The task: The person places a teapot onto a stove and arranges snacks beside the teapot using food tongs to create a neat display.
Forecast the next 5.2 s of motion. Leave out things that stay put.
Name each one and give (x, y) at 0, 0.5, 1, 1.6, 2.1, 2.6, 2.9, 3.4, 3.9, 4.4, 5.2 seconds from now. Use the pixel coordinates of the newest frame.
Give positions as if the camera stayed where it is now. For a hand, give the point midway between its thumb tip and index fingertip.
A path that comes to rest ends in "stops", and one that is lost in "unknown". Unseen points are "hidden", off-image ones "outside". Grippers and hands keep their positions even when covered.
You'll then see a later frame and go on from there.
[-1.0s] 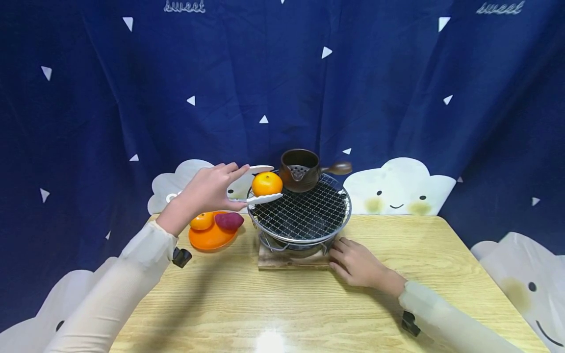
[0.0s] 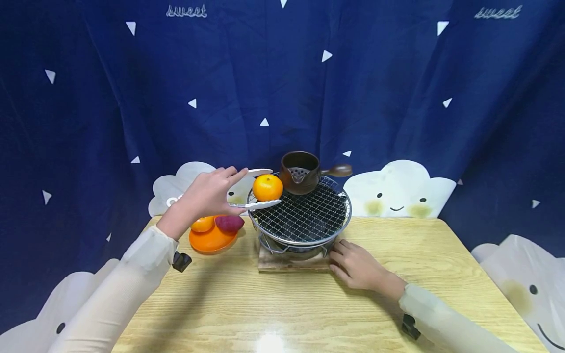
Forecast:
white-tipped food tongs: (231, 193) (230, 193) (224, 189) (210, 185) (194, 189) (178, 201) (172, 214) (170, 222) stops
left hand: (249, 191) (246, 191) (238, 187) (225, 183) (207, 186) (193, 198) (189, 208) (188, 217) (187, 220) stops

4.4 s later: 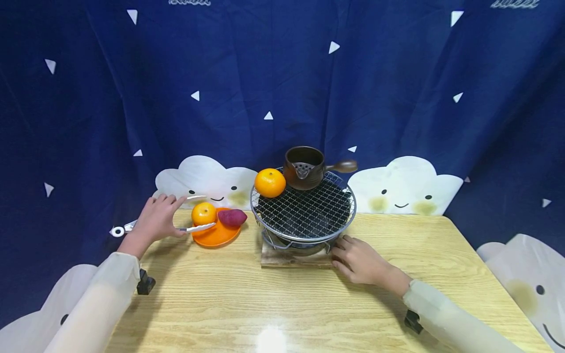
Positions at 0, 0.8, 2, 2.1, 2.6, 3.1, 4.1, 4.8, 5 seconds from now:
white-tipped food tongs: (170, 218) (171, 220) (168, 218) (168, 218) (167, 211) (173, 198) (205, 182) (221, 194) (224, 196)
orange mandarin: (204, 215) (204, 215) (201, 211) (201, 210) (202, 200) (212, 186) (249, 174) (267, 190) (270, 194)
left hand: (190, 216) (189, 217) (187, 215) (186, 214) (186, 207) (192, 193) (221, 182) (240, 194) (244, 197)

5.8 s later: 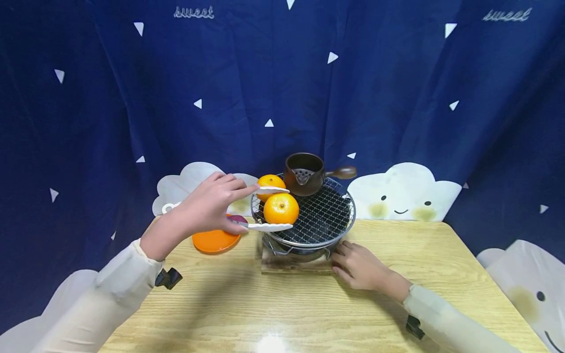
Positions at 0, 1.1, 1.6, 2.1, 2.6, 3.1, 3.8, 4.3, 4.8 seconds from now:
white-tipped food tongs: (237, 209) (243, 210) (251, 208) (262, 206) (273, 206) (288, 204) (289, 202) (297, 201) (297, 200)
orange mandarin: (281, 209) (286, 211) (295, 210) (307, 209) (318, 208) (331, 207) (337, 204) stops
left hand: (255, 211) (262, 210) (271, 210) (281, 208) (293, 208) (308, 204) (317, 202) stops

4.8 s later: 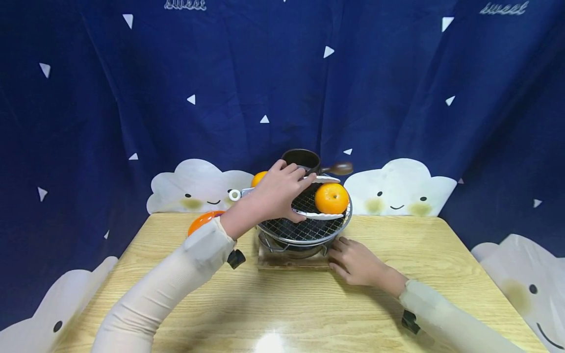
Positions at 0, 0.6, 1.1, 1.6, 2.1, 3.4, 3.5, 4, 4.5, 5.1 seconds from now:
white-tipped food tongs: (293, 197) (293, 196) (292, 196) (292, 196) (292, 196) (244, 181) (239, 182) (217, 184) (196, 187) (185, 203)
left hand: (312, 198) (313, 195) (312, 195) (312, 195) (312, 196) (260, 179) (255, 180) (229, 180) (208, 186) (201, 202)

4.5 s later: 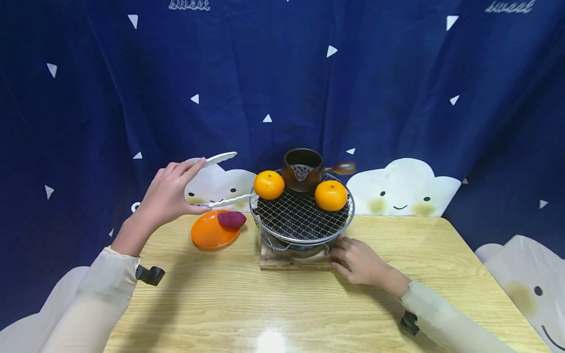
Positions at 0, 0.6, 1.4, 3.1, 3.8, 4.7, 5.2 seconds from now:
white-tipped food tongs: (200, 186) (188, 202) (189, 214) (193, 218) (192, 218) (191, 218) (186, 215)
left hand: (211, 185) (204, 201) (208, 215) (215, 218) (214, 219) (212, 218) (208, 215)

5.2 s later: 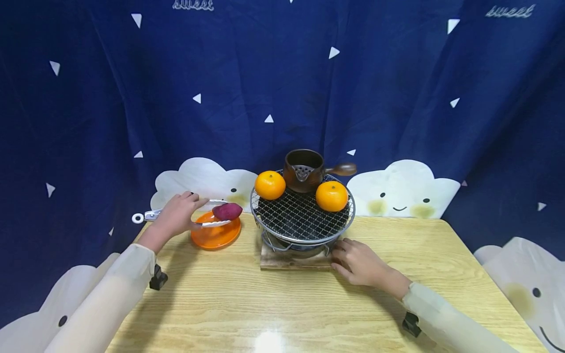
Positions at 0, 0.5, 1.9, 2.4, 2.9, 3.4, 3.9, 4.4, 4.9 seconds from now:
white-tipped food tongs: (186, 215) (183, 211) (178, 203) (176, 199) (175, 196) (177, 191) (184, 185) (196, 178) (206, 178)
purple sweet potato: (227, 211) (224, 206) (221, 193) (220, 187) (221, 183) (225, 176) (234, 169) (249, 165) (263, 163)
left hand: (209, 215) (205, 210) (198, 201) (197, 197) (196, 193) (198, 187) (205, 180) (218, 176) (227, 175)

